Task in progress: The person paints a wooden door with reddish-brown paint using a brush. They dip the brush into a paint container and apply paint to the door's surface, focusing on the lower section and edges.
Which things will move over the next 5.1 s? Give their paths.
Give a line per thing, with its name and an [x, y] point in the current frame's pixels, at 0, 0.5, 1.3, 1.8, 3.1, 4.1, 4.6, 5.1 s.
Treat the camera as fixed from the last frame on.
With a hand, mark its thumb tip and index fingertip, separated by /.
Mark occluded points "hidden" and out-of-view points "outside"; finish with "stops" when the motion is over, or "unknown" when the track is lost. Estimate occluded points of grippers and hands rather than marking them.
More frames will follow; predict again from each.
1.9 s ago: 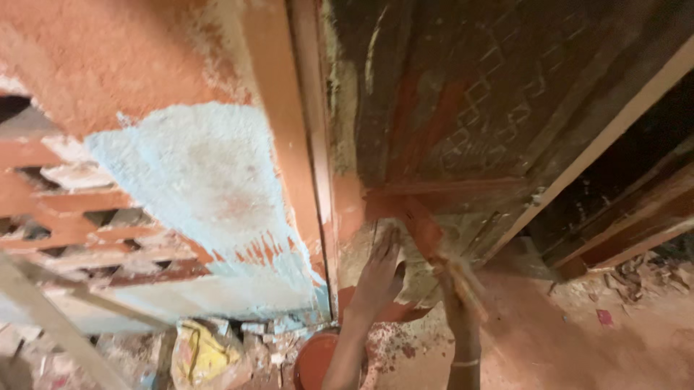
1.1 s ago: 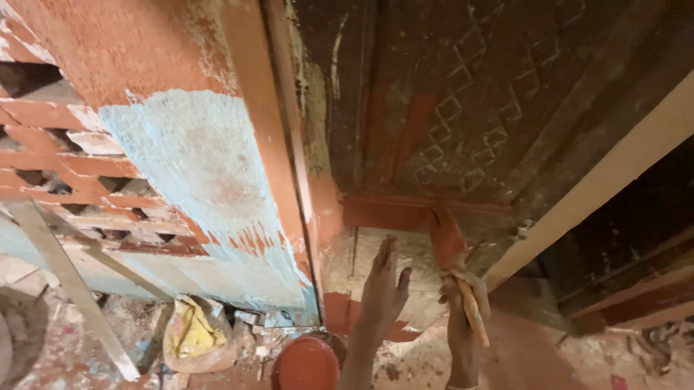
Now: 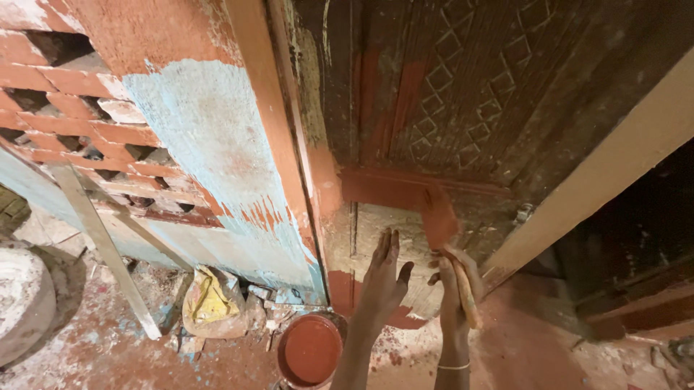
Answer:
wooden-handled paintbrush: [448, 250] [483, 249] [495, 254] [466, 251] [400, 258] [454, 267] [426, 264] [386, 255]
left hand: [410, 263]/[394, 230] [407, 258]/[391, 224] [406, 256]/[392, 226] [409, 257]/[394, 227] [384, 254]/[371, 227] [393, 264]/[382, 238] [392, 264]/[380, 237] [374, 262]/[358, 234]
right hand: [446, 263]/[445, 251] [470, 258]/[475, 250] [478, 262]/[483, 257] [455, 264]/[460, 253] [396, 269]/[398, 259] [440, 268]/[446, 261] [414, 267]/[416, 262] [381, 267]/[382, 259]

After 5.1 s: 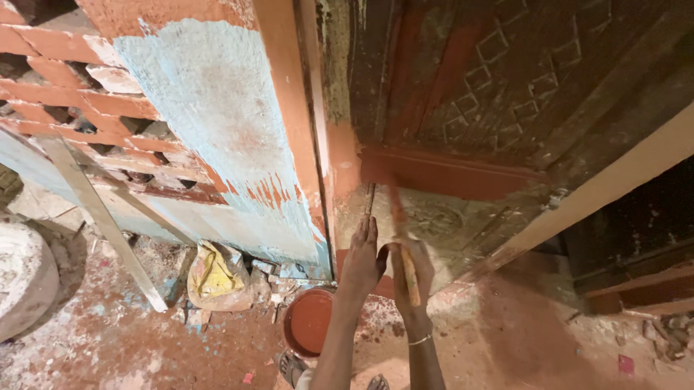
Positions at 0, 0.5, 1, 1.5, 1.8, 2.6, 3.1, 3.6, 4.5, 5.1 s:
wooden-handled paintbrush: [402, 237] [401, 238] [407, 231] [416, 230] [403, 227] [386, 232] [406, 251] [399, 228] [404, 232] [406, 228]
left hand: [387, 243]/[371, 214] [390, 242]/[371, 212] [372, 233]/[363, 202] [367, 245]/[362, 215] [358, 238]/[348, 208] [356, 247]/[345, 212] [367, 275]/[356, 229] [368, 237]/[357, 204] [356, 253]/[352, 208] [360, 234]/[349, 196]
right hand: [397, 249]/[398, 241] [401, 251]/[403, 241] [402, 241]/[405, 230] [401, 236]/[405, 228] [392, 237]/[396, 228] [376, 244]/[382, 236] [399, 257]/[406, 251] [387, 241]/[395, 230] [399, 241]/[400, 232] [398, 236]/[404, 227]

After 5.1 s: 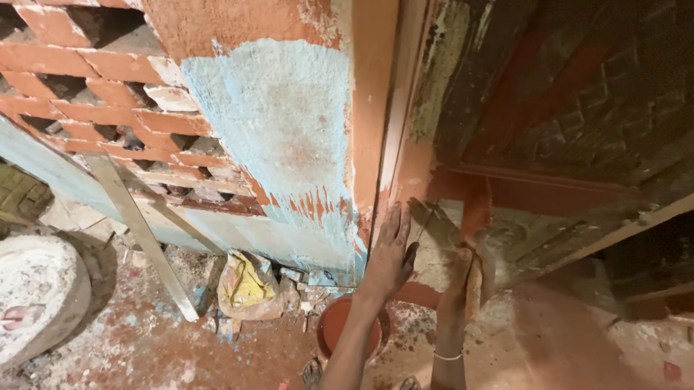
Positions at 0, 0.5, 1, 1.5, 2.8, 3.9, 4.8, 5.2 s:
wooden-handled paintbrush: [474, 244] [454, 250] [450, 246] [431, 236] [416, 234] [409, 234] [452, 241] [452, 238]
left hand: [415, 247]/[405, 209] [410, 246]/[401, 208] [406, 247]/[399, 208] [402, 247]/[393, 209] [404, 237]/[391, 201] [397, 235]/[393, 200] [407, 232]/[397, 197] [419, 238]/[410, 202]
right hand: [466, 253]/[470, 242] [437, 252]/[444, 259] [440, 250]/[441, 243] [426, 247]/[422, 238] [411, 248]/[409, 241] [403, 247]/[404, 237] [446, 250]/[447, 241] [440, 250]/[447, 237]

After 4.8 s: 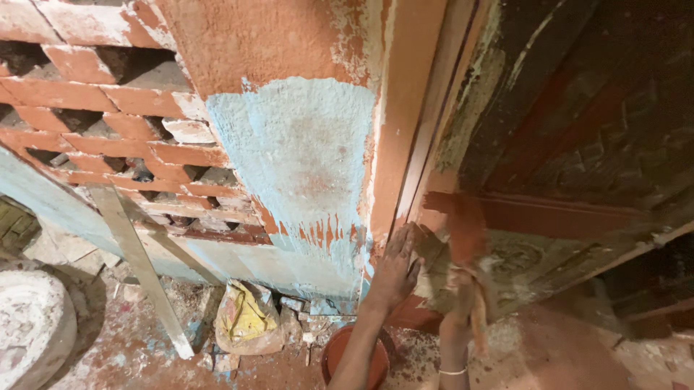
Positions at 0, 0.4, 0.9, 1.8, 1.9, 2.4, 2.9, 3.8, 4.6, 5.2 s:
wooden-handled paintbrush: [471, 266] [469, 264] [460, 269] [510, 272] [499, 274] [445, 264] [448, 265] [484, 275] [451, 262] [456, 257]
left hand: [422, 259]/[410, 224] [434, 264]/[423, 229] [433, 267]/[427, 235] [463, 275]/[445, 243] [461, 278]/[439, 243] [420, 257]/[404, 225] [428, 263]/[417, 228] [423, 263]/[411, 230] [415, 277]/[405, 240] [415, 277]/[408, 235]
right hand: [467, 276]/[466, 266] [457, 276]/[463, 263] [454, 283]/[455, 277] [500, 262]/[505, 250] [482, 271]/[487, 259] [441, 280]/[442, 266] [437, 269]/[439, 263] [478, 287]/[479, 274] [440, 275]/[443, 260] [449, 270]/[451, 257]

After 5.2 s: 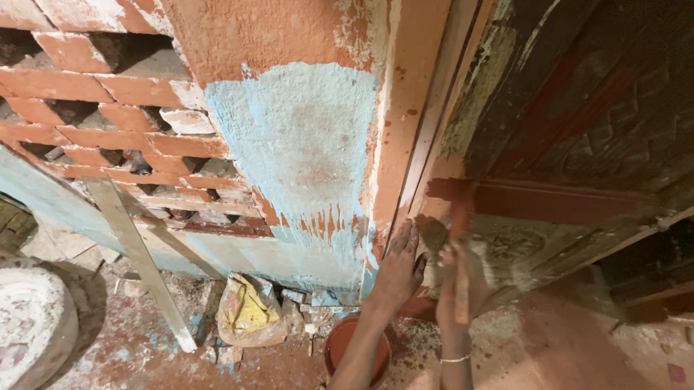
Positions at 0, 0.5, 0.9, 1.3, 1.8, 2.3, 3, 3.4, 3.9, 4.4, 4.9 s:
wooden-handled paintbrush: [460, 245] [436, 246] [472, 253] [463, 250] [453, 243] [476, 259] [477, 272] [477, 252] [462, 248] [450, 245] [459, 246]
left hand: [418, 266]/[410, 225] [415, 258]/[408, 221] [421, 255]/[411, 218] [415, 250]/[411, 212] [422, 247]/[410, 210] [424, 247]/[412, 209] [425, 252]/[413, 211] [419, 252]/[407, 215] [422, 252]/[408, 216] [421, 250]/[410, 211] [417, 248]/[407, 215]
right hand: [453, 258]/[455, 245] [427, 256]/[430, 248] [457, 258]/[456, 249] [447, 259]/[451, 249] [443, 257]/[443, 248] [459, 265]/[468, 266] [486, 278]/[482, 266] [465, 267]/[468, 251] [446, 255]/[449, 248] [437, 258]/[439, 246] [445, 261]/[447, 248]

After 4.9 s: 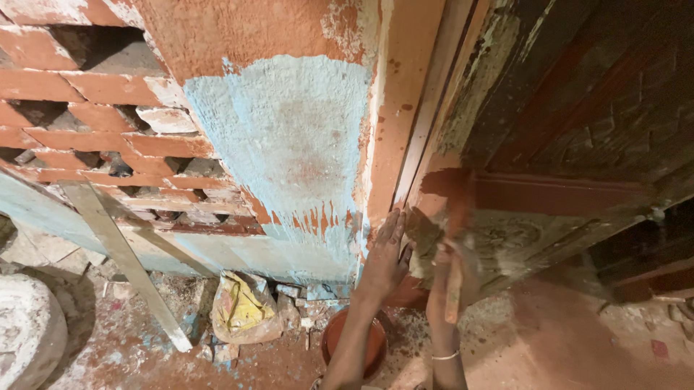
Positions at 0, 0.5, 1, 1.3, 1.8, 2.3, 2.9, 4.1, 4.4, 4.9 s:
wooden-handled paintbrush: [455, 241] [441, 240] [427, 239] [444, 241] [427, 241] [458, 237] [428, 247] [470, 249] [427, 250] [422, 253]
left hand: [412, 243]/[401, 210] [414, 242]/[404, 207] [411, 247]/[405, 207] [408, 246]/[403, 207] [412, 239]/[404, 209] [410, 240]/[405, 210] [410, 252]/[404, 216] [411, 254]/[406, 221] [407, 262]/[406, 228] [394, 278]/[395, 235]
right hand: [441, 256]/[443, 243] [429, 256]/[433, 243] [416, 255]/[419, 244] [422, 252]/[430, 242] [417, 256]/[419, 243] [458, 256]/[455, 244] [422, 263]/[420, 252] [461, 258]/[452, 244] [425, 267]/[424, 255] [415, 266]/[415, 256]

